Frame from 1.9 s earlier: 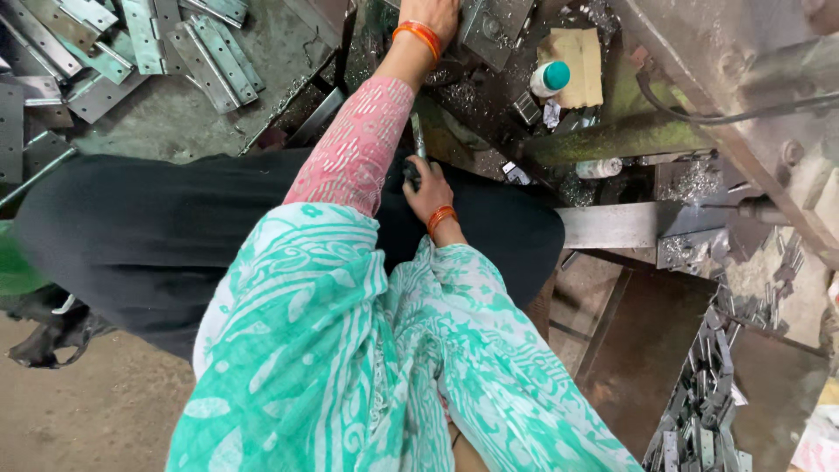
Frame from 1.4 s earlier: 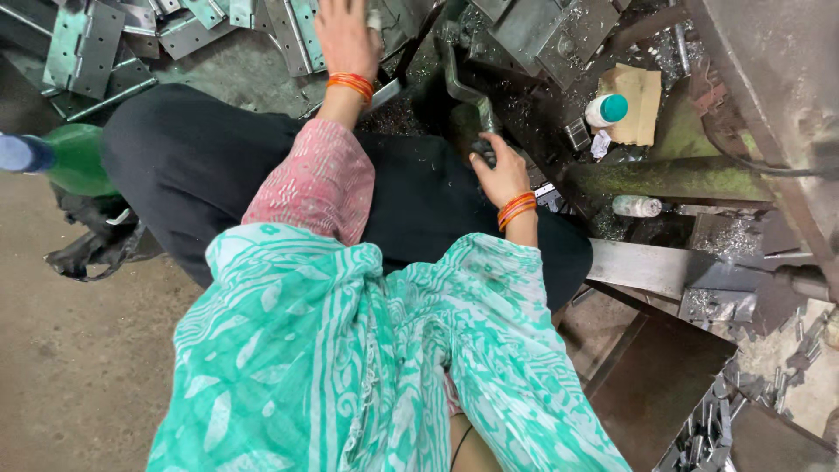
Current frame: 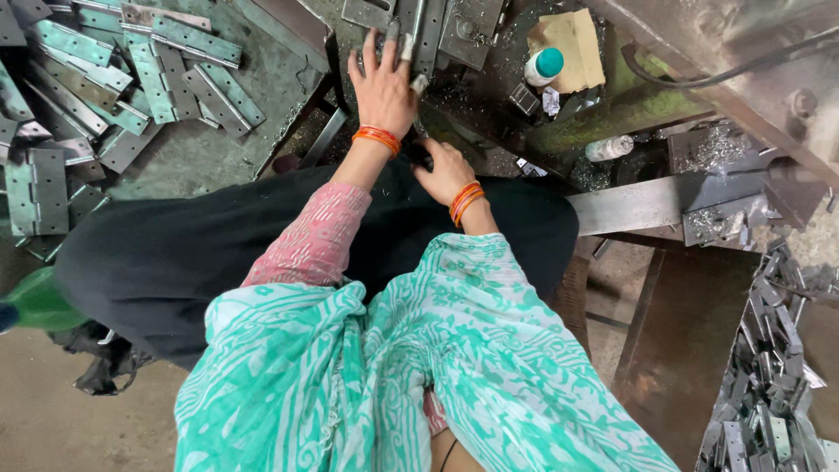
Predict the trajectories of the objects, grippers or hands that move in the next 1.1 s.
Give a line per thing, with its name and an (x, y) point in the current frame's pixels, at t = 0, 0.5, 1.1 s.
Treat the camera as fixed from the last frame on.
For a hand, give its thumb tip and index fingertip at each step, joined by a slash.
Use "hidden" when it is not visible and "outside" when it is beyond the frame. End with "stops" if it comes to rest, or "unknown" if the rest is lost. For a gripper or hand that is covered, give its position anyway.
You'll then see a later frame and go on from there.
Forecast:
left hand: (416, 67)/(406, 31) (410, 53)/(421, 26) (419, 44)/(421, 31)

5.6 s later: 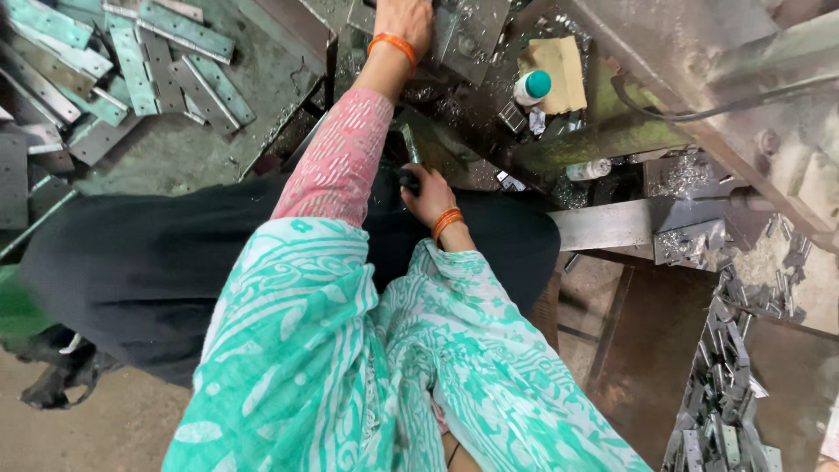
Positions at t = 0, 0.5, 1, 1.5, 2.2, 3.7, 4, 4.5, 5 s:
bent metal crank handle with black grip: (412, 159) (403, 137) (403, 130) (410, 145) (399, 124) (391, 146) (390, 165) (392, 158) (400, 154)
steel butt hinge: hidden (410, 33) (410, 42) (439, 55) (407, 29) (410, 6) (401, 16) (407, 9) (384, 26)
right hand: (401, 189)/(404, 166) (396, 163)/(402, 142) (395, 153)/(403, 131) (465, 76)/(479, 61) (393, 157)/(400, 131) (381, 185)/(388, 160) (377, 201)/(380, 175) (380, 192)/(386, 166) (389, 191)/(394, 166)

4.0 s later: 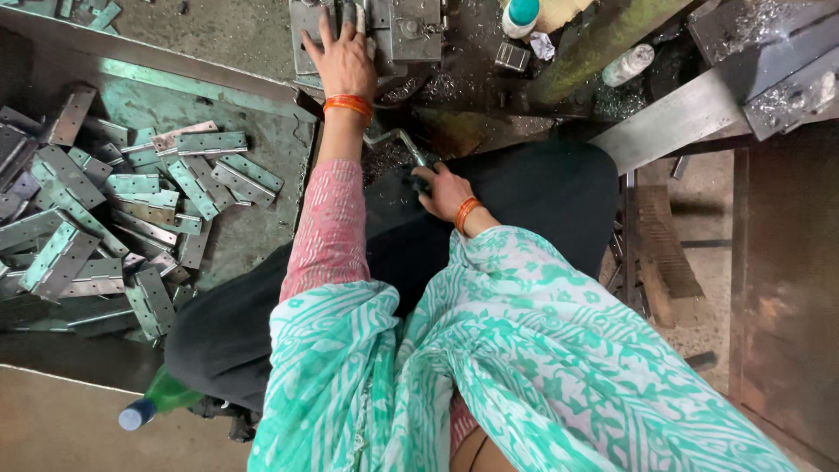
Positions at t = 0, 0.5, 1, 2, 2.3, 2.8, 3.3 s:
bent metal crank handle with black grip: (418, 159) (416, 152) (421, 145) (423, 128) stops
steel butt hinge: (363, 18) (365, 8) (350, 39) hidden hidden hidden hidden
steel butt hinge: (246, 180) (246, 180) (246, 180) (246, 180) (243, 145) (379, 48) (377, 37)
left hand: (367, 32)/(360, 7) (366, 21)/outside (340, 59)/(325, 31) (254, 169)/(200, 191) (255, 125)/(209, 133) (372, 69)/(338, 48) (394, 71)/(386, 39)
right hand: (422, 197)/(415, 172) (419, 188)/(415, 161) (427, 183)/(422, 158) (431, 156)/(427, 136) (428, 160)/(424, 140) (428, 167)/(424, 144) (427, 163)/(431, 139)

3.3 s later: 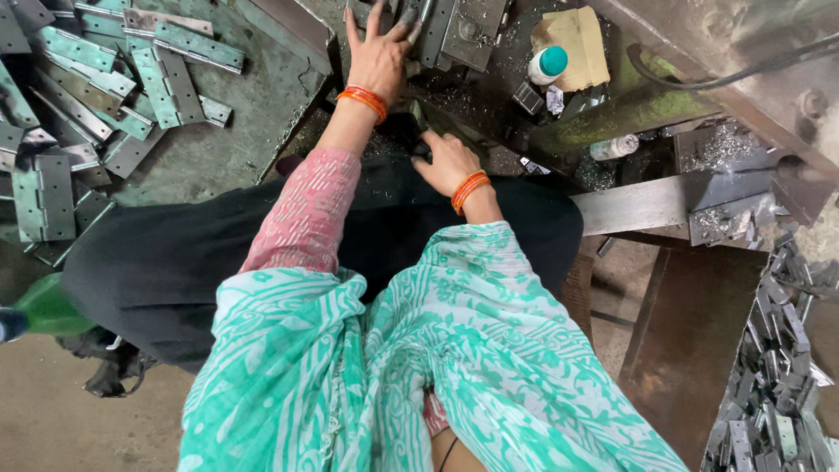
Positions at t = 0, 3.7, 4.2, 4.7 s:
bent metal crank handle with black grip: (421, 132) (426, 147) (423, 163) (425, 142)
left hand: (415, 64)/(420, 31) (425, 20)/(423, 21) unknown
right hand: (416, 162)/(426, 142) (420, 177)/(424, 154) (412, 190)/(412, 167) (418, 166)/(418, 142)

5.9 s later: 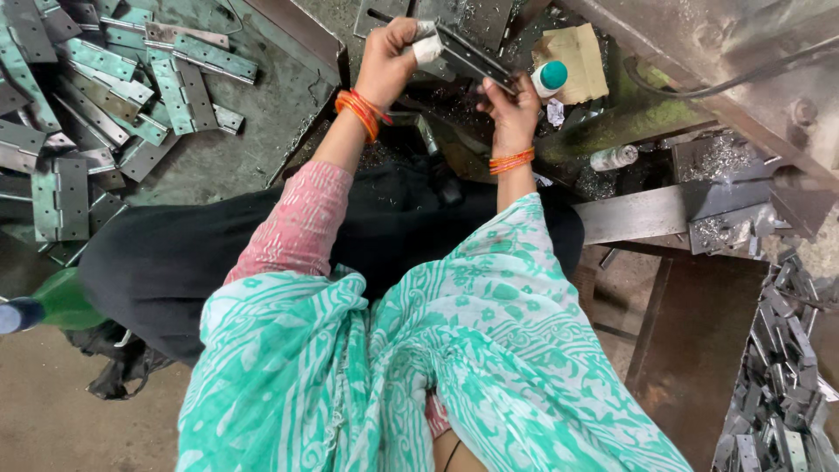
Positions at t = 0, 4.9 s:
bent metal crank handle with black grip: (434, 153) (438, 135)
right hand: (483, 72)/(494, 65) (441, 161)/(445, 141)

